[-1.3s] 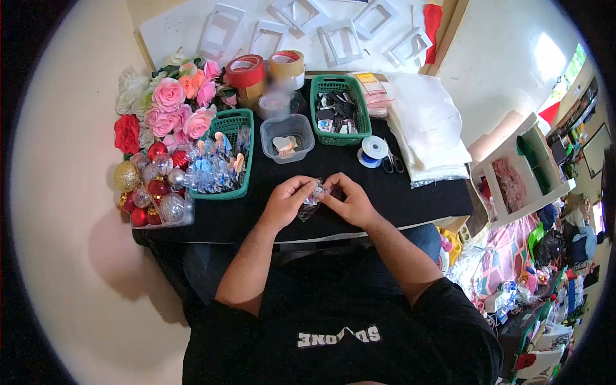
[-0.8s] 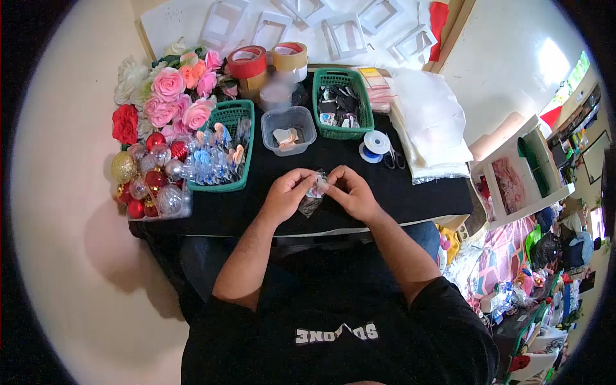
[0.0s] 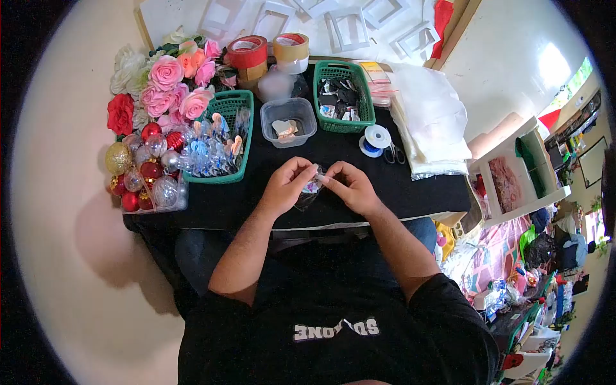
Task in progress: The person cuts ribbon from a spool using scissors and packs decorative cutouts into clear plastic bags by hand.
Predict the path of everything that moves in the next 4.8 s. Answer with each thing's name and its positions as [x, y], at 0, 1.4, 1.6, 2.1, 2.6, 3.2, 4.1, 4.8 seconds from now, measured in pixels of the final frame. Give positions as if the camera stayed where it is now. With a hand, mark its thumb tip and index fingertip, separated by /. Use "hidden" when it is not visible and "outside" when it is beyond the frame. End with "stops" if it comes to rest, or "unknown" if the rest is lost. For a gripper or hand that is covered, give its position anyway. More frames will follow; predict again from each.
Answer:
right hand: [324, 181]/[326, 179] [321, 183]/[325, 179] [324, 181]/[327, 179] [326, 180]/[331, 176] [333, 172]/[332, 175] [333, 170]/[332, 171] [328, 177]/[328, 180] [326, 177]/[328, 182]

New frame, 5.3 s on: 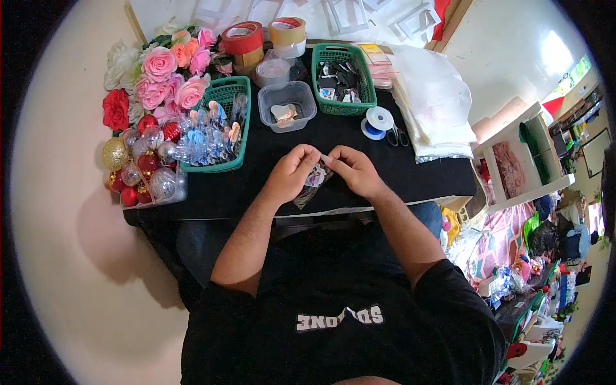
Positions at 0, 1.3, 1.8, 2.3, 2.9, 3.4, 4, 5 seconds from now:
small clear plastic bag: [310, 188] [311, 185] [309, 186] [308, 184] [313, 167] [313, 168] [320, 160] [315, 154]
white and purple printed cutout: [316, 176] [318, 173] [317, 174] [313, 170] [319, 156] [314, 167] stops
left hand: [317, 157]/[318, 156] [322, 168]/[320, 144] [323, 167]/[319, 144] [317, 160]/[314, 140] [313, 157]/[310, 139] [315, 159]/[313, 138] [313, 159]/[309, 138] [317, 165]/[312, 155]
right hand: [326, 163]/[328, 167] [332, 156]/[331, 163] [328, 159]/[328, 161] [328, 165]/[324, 156] [333, 156]/[333, 152] [324, 166]/[325, 161] [329, 160]/[327, 159] [357, 154]/[361, 146]

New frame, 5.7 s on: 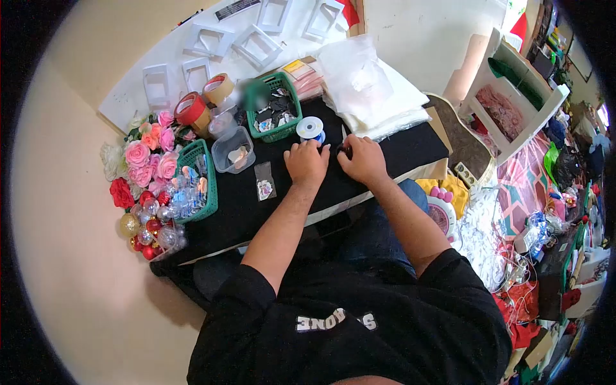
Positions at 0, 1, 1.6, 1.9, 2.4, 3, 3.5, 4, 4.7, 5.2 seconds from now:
white spool of blue ribbon: [311, 131] [290, 162] stops
black-handled scissors: [345, 142] [353, 153] [295, 169] [286, 163] [301, 202] [294, 195] [289, 195] [290, 195] [316, 159] hidden
left hand: [326, 147]/[318, 148] [286, 197]/[282, 196] [269, 195]/[269, 196] [264, 194]/[266, 195] stops
right hand: [344, 152]/[350, 147] [349, 164]/[362, 156] [295, 185]/[294, 165] [293, 177]/[288, 161] [296, 208]/[295, 199] [286, 197]/[292, 200] [282, 199]/[287, 199] [284, 199]/[287, 199] [311, 171]/[323, 162] [325, 151]/[325, 141]

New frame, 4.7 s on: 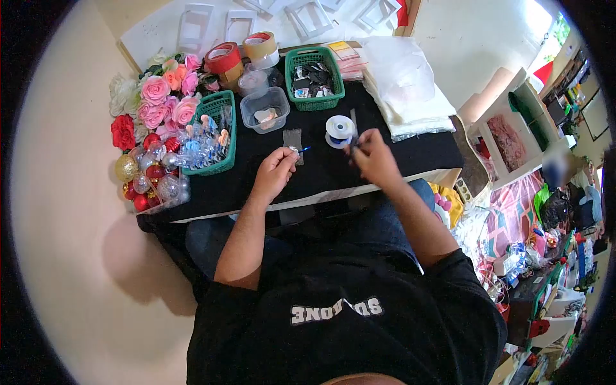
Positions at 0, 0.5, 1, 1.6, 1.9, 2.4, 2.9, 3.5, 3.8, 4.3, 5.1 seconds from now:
white spool of blue ribbon: [339, 132] [339, 132] [356, 107] stops
black-handled scissors: [354, 138] hidden hidden [378, 131] stops
short piece of blue ribbon: [304, 149] [304, 149] [307, 152] [321, 148] [327, 148] [328, 148] stops
left hand: [294, 155]/[297, 160] [295, 155]/[298, 161] [298, 158]/[300, 163] [300, 173]/[300, 154] outside/[352, 377] [246, 366]/[274, 340] outside/[313, 338] [283, 101]/[272, 100] [270, 115]/[261, 111] [265, 111]/[259, 106] [259, 96]/[257, 93]
right hand: [349, 147]/[360, 142] [365, 132]/[366, 123] [352, 120]/[351, 109] [326, 144]/[327, 148] [330, 141]/[332, 143] [330, 136]/[332, 141] stops

